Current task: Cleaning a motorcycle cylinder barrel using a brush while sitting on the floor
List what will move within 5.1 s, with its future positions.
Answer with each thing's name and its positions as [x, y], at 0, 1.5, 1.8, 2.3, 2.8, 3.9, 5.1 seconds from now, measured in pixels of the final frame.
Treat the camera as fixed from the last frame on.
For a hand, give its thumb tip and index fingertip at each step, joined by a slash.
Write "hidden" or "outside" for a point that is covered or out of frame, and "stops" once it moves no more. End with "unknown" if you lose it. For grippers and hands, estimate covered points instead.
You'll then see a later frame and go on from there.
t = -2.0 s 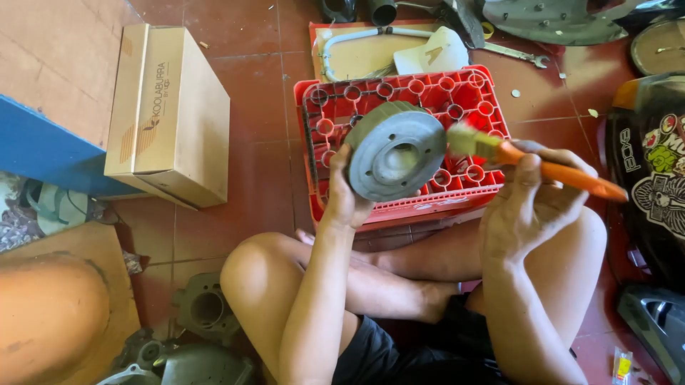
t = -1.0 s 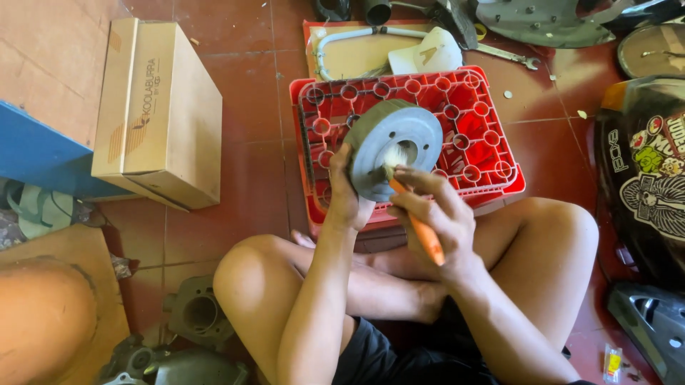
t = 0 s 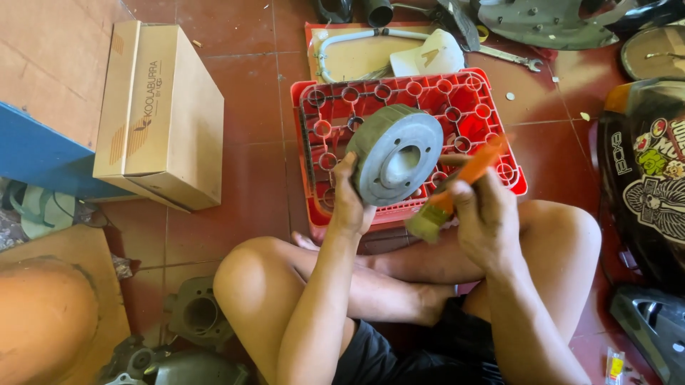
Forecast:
round gray finned cylinder head: [394, 155] [391, 155] [389, 154] [390, 154] [422, 155] [408, 146] [408, 151]
orange-handled paintbrush: [458, 186] [462, 182] [458, 181] [484, 192] [490, 131] [488, 127] [438, 189]
left hand: [346, 150]/[375, 139] [394, 176]/[384, 138] [389, 174]/[377, 139] [386, 171]/[377, 139] [367, 159]/[390, 131] [388, 134]/[389, 103] [388, 139]/[389, 110]
right hand: [445, 181]/[444, 179] [439, 178]/[451, 171] [441, 176]/[455, 168] [475, 185]/[489, 180] [498, 130]/[495, 110] [485, 125]/[479, 112] [415, 182]/[414, 177]

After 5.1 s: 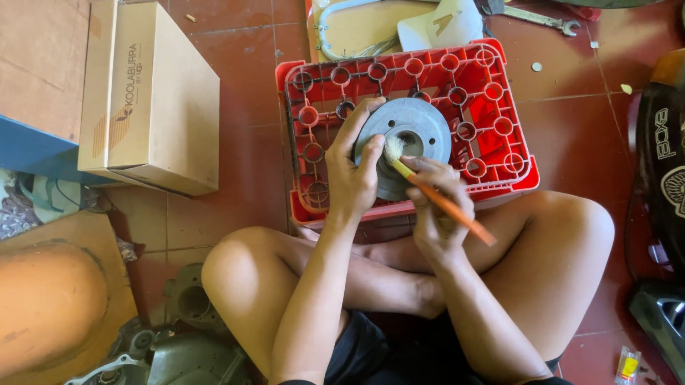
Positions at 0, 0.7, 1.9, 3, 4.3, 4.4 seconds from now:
orange-handled paintbrush: [435, 194] [450, 188] [443, 207] [425, 193] [431, 174] [430, 179]
right hand: [408, 185]/[409, 178] [412, 175]/[412, 171] [425, 220]/[423, 203] [408, 168]/[403, 170] [414, 145]/[410, 144] [418, 144]/[407, 148]

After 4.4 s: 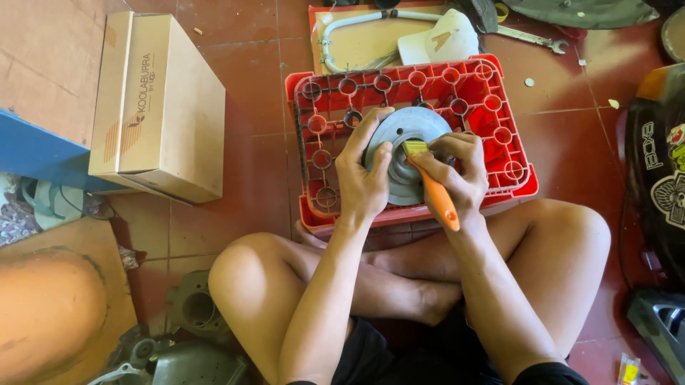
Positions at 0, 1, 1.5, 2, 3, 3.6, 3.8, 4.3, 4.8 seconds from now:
orange-handled paintbrush: [431, 183] [434, 121] [420, 180] [493, 157] [429, 188] [427, 195] [445, 149] [455, 147] [457, 165]
right hand: [419, 150]/[409, 153] [407, 148]/[412, 128] [409, 156]/[403, 151] [451, 153]/[465, 144] [417, 167]/[410, 162] [402, 175]/[410, 167] [406, 166]/[416, 152] [436, 179]/[434, 166] [426, 168]/[421, 157]

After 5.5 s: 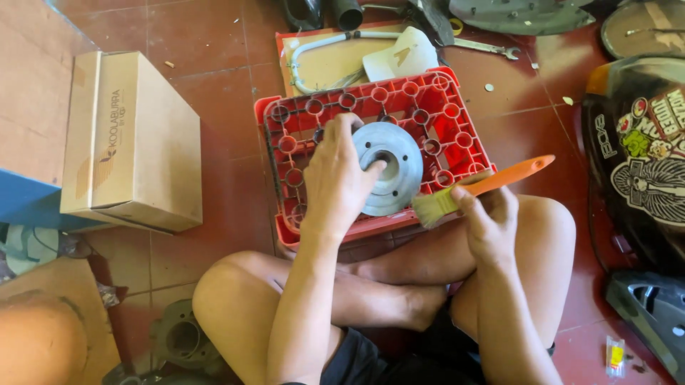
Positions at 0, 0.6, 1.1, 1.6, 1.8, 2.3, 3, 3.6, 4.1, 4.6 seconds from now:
round gray finned cylinder head: [380, 168] [374, 160] [381, 156] [394, 157] [399, 152] [381, 153] [358, 164] [333, 162] [346, 163] [335, 166]
orange-handled paintbrush: [482, 187] [476, 194] [510, 167] [416, 103] [375, 176] [479, 131] [438, 180] [417, 219] [436, 177] [457, 140]
left hand: [379, 167]/[360, 126] [359, 159]/[356, 118] [430, 185]/[388, 151] [439, 192]/[398, 162] [429, 176]/[370, 141] [414, 188]/[384, 142] [327, 181]/[343, 164] [281, 171]/[301, 155] [302, 171]/[304, 139] [314, 174]/[282, 161]
right hand: [452, 193]/[457, 184] [449, 194]/[451, 187] [482, 162]/[486, 156] [397, 114]/[409, 106] [380, 173]/[364, 153] [452, 151]/[456, 132] [404, 176]/[412, 156] [397, 205]/[384, 202] [400, 185]/[402, 162] [425, 142]/[429, 123]

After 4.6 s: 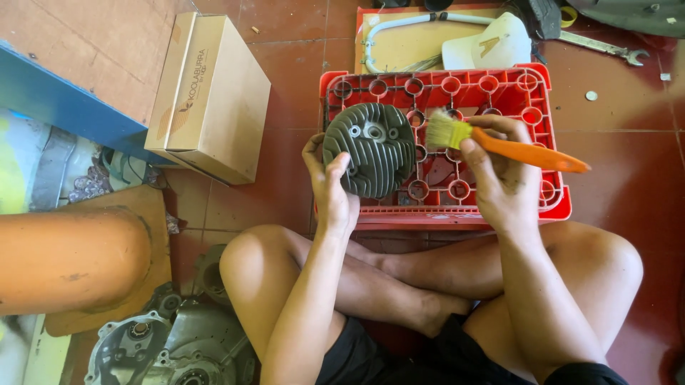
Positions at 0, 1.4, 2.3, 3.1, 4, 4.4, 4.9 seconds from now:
round gray finned cylinder head: [369, 150] [383, 151] [385, 149] [385, 147] [398, 151] stops
orange-handled paintbrush: [504, 148] [424, 214] [468, 179] [471, 178] [511, 169] [491, 178] [475, 197]
left hand: [345, 154]/[322, 136] [378, 144]/[359, 131] [367, 134]/[346, 124] [360, 137]/[343, 120] [387, 166]/[363, 113] [386, 165]/[364, 114] [391, 175]/[367, 118]
right hand: [467, 143]/[477, 123] [404, 209]/[395, 196] [433, 180]/[433, 166] [444, 158]/[446, 146] [462, 166]/[473, 142] [457, 168]/[460, 157] [447, 179]/[445, 171]

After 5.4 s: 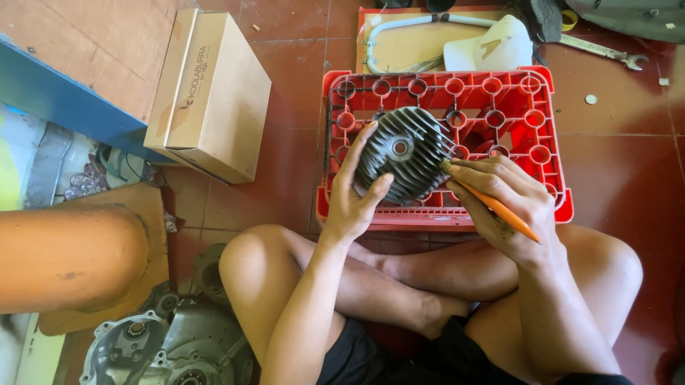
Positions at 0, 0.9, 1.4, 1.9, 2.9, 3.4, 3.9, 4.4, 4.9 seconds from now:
round gray finned cylinder head: [402, 154] [415, 159] [408, 152] [409, 155] [399, 145] [413, 153] stops
orange-handled paintbrush: [487, 200] [502, 196] [475, 206] [494, 204] [476, 188] [518, 178] [492, 216] [464, 215] [507, 204]
left hand: [392, 176]/[373, 120] [411, 190]/[392, 131] [396, 169]/[375, 115] [395, 167]/[374, 115] [409, 157]/[374, 112] [427, 196]/[419, 125] [413, 199]/[410, 124] [399, 179]/[408, 125] [385, 164]/[403, 121]
right hand: [453, 181]/[453, 172] [461, 184]/[469, 169] [450, 186]/[453, 180] [464, 188]/[466, 181] [449, 182]/[450, 166] [482, 166]/[489, 149] [459, 197]/[457, 186] [441, 204]/[438, 187] [471, 186]/[474, 170]

